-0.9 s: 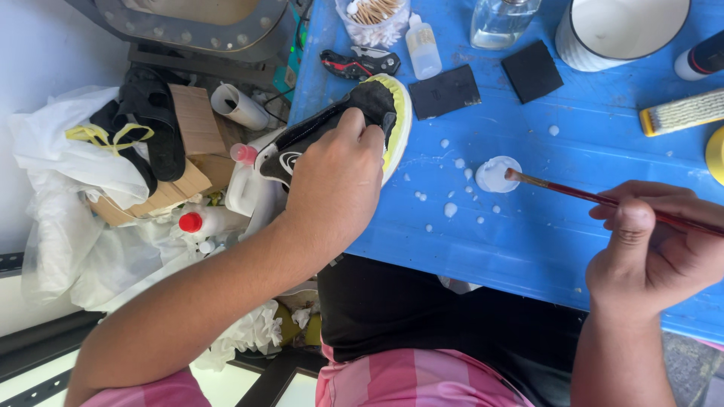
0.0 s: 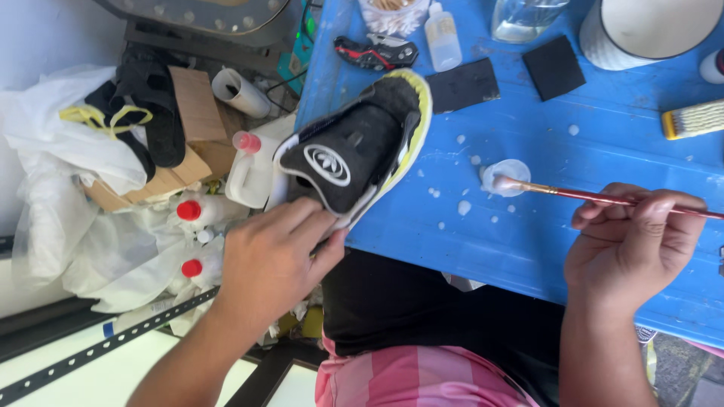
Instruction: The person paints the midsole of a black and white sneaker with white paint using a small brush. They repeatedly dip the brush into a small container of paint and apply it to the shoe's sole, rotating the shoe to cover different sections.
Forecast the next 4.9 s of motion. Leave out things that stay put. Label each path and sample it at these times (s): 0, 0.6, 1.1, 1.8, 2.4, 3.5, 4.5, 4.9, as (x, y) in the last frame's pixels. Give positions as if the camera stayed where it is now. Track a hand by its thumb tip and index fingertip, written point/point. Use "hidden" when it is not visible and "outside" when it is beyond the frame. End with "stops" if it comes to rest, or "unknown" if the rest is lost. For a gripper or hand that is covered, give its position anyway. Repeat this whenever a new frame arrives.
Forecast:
black and white sneaker with yellow tape: (356, 147) (370, 178) (395, 164) (409, 166) (413, 164) (395, 165) (400, 157) (382, 138)
thin red-handled paintbrush: (611, 200) (522, 211) (529, 203) (597, 166) (640, 186) (650, 206) (608, 188) (615, 218)
left hand: (342, 233)/(330, 224) (336, 204)/(321, 200) (352, 204)/(341, 199) (351, 211)/(340, 207) (347, 211)/(335, 204) (316, 207)/(300, 195) (330, 197)/(316, 183) (314, 180)/(293, 170)
right hand: (658, 205)/(638, 211) (532, 234)/(536, 218) (548, 223)/(548, 210) (635, 184)/(624, 182) (680, 205)/(679, 197) (610, 199)/(623, 194) (612, 188)/(625, 183) (573, 206)/(592, 199)

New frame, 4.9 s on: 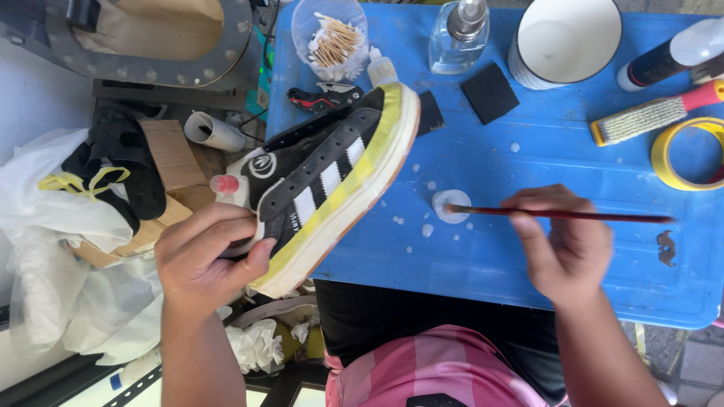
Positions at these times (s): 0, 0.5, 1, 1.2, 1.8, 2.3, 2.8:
black and white sneaker with yellow tape: (330, 183) (325, 182) (318, 178) (318, 180) (284, 180) (283, 199) (355, 274)
thin red-handled paintbrush: (560, 214) (516, 241) (627, 190) (622, 182) (634, 162) stops
small plastic paint cup: (451, 206) (447, 206) (547, 141) (544, 138) (550, 131) stops
blue plastic tabletop: (503, 161) (503, 161) (503, 161) (503, 161) (503, 161) (512, 163) (537, 215)
left hand: (273, 233)/(251, 228) (271, 231)/(246, 226) (264, 230)/(238, 224) (260, 228)/(236, 221) (232, 231)/(209, 223) (228, 263)/(204, 248) (281, 327)/(261, 311)
right hand: (515, 214)/(529, 206) (441, 232)/(488, 168) (536, 165)/(618, 109) (536, 163)/(622, 107) (493, 297)/(457, 283) (489, 266)/(448, 262) (508, 292)/(468, 273)

